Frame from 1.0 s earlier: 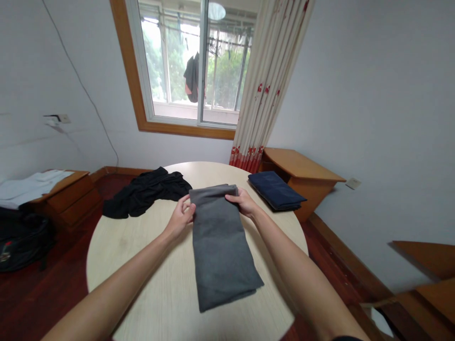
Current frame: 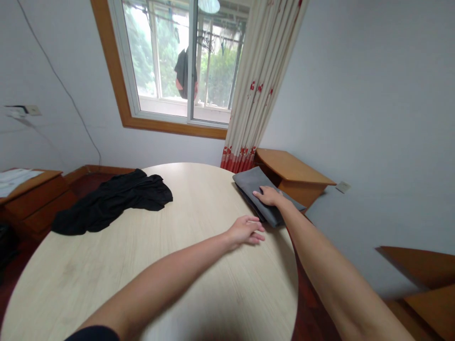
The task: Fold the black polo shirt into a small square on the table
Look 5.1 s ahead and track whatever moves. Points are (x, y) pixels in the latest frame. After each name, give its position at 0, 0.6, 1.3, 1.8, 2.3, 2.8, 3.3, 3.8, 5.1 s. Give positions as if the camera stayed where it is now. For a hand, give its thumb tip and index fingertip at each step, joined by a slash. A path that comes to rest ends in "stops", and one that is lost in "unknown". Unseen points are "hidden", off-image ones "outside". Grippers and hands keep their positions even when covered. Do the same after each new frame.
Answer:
black polo shirt: (115, 200) (114, 198) (125, 196) (164, 208) (182, 220) (179, 220) (186, 217) (182, 214) (183, 207)
left hand: (263, 225)/(259, 222) (143, 207)/(141, 195) (131, 208)/(131, 206) (175, 235)/(178, 234) (157, 224)/(160, 215) (151, 218)/(149, 208) (148, 216)/(148, 209) (166, 230)/(165, 217) (155, 210)/(155, 206)
right hand: (249, 187)/(256, 187) (197, 223)/(201, 214) (201, 225)/(203, 215) (202, 217)/(203, 205) (207, 218)/(208, 211) (204, 220)/(209, 223) (226, 202)/(229, 203) (206, 220)/(208, 211) (219, 207)/(220, 211)

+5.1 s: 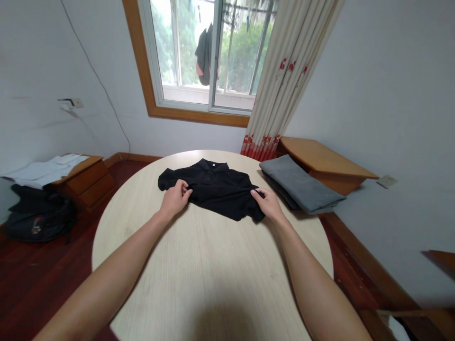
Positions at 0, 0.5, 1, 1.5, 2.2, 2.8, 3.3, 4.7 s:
black polo shirt: (215, 189) (215, 190) (220, 189) (214, 193) (213, 187) (217, 190) (206, 242) (207, 259)
left hand: (191, 190)/(190, 186) (194, 198)/(195, 196) (174, 178)/(179, 177) (191, 194)/(185, 198) (189, 194)/(192, 195) (150, 187)/(149, 189) (180, 189)/(180, 190) (193, 218)/(197, 216)
right hand: (251, 190)/(250, 194) (243, 222)/(239, 208) (267, 182)/(264, 185) (250, 194)/(254, 196) (248, 201)/(247, 200) (290, 195)/(278, 189) (245, 203)/(244, 200) (231, 214)/(228, 211)

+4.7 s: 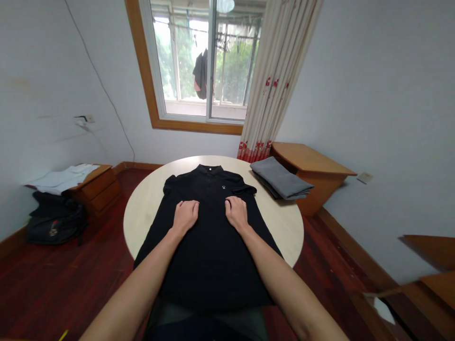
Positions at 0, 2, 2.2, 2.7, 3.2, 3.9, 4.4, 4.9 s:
left hand: (198, 205)/(200, 205) (155, 179)/(151, 177) (171, 180)/(169, 181) (189, 184)/(185, 180) (173, 179)/(167, 177) (196, 182)/(194, 179) (203, 175)/(199, 171) (208, 185)/(207, 180)
right hand: (227, 202)/(225, 201) (259, 195)/(263, 190) (252, 191)/(255, 188) (235, 182)/(242, 179) (236, 182)/(243, 177) (225, 181)/(230, 176) unknown

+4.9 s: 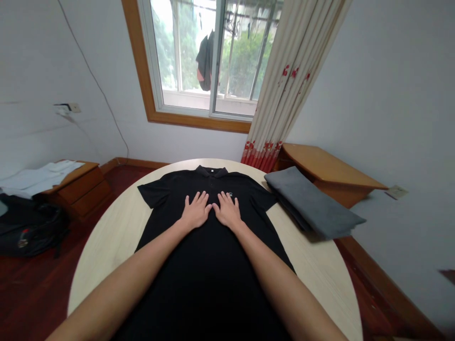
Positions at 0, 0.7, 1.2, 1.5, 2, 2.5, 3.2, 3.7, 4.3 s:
left hand: (208, 204)/(207, 194) (180, 264)/(180, 239) (186, 311)/(191, 272) outside/(203, 302) (197, 248)/(196, 230) (179, 247)/(173, 228) (195, 223)/(196, 218) (163, 205)/(172, 208) (176, 211)/(195, 216)
right hand: (216, 202)/(220, 194) (247, 237)/(248, 224) (254, 258)/(254, 240) (252, 267)/(253, 248) (232, 237)/(236, 222) (263, 237)/(264, 225) (228, 227)/(231, 215) (254, 219)/(253, 211) (234, 226)/(232, 215)

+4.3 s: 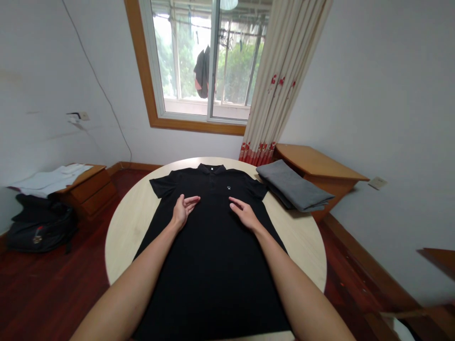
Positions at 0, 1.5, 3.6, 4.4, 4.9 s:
black polo shirt: (210, 241) (210, 241) (211, 236) (210, 234) (212, 228)
left hand: (183, 193)/(198, 197) (205, 205)/(210, 204) (165, 174)/(159, 175) (190, 185)/(186, 179) (190, 176)/(184, 170)

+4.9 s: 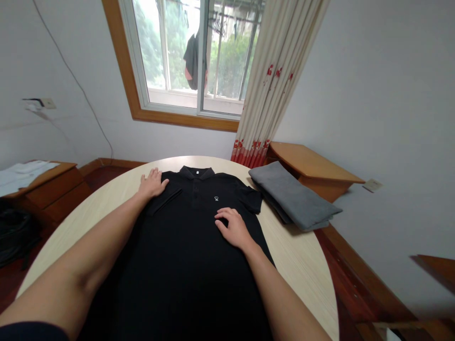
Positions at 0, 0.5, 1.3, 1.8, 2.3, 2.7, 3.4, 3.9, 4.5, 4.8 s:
black polo shirt: (189, 251) (189, 251) (189, 251) (192, 256) (194, 259) (193, 261) (194, 259) stops
left hand: (169, 181)/(162, 173) (173, 179)/(167, 173) (197, 216)/(196, 202) (194, 208)/(196, 204) (191, 209)/(197, 206) (186, 208)/(195, 206) (191, 211)/(196, 212) (193, 210)/(196, 212) (193, 211)/(196, 213) (194, 214)/(196, 214)
right hand: (217, 222)/(214, 220) (217, 221)/(214, 220) (252, 199)/(254, 199) (247, 194)/(249, 195) (246, 193)/(249, 189) (255, 190)/(259, 179) (227, 203)/(230, 195) (229, 180)/(226, 179) (224, 179)/(230, 174) (217, 193)/(225, 185)

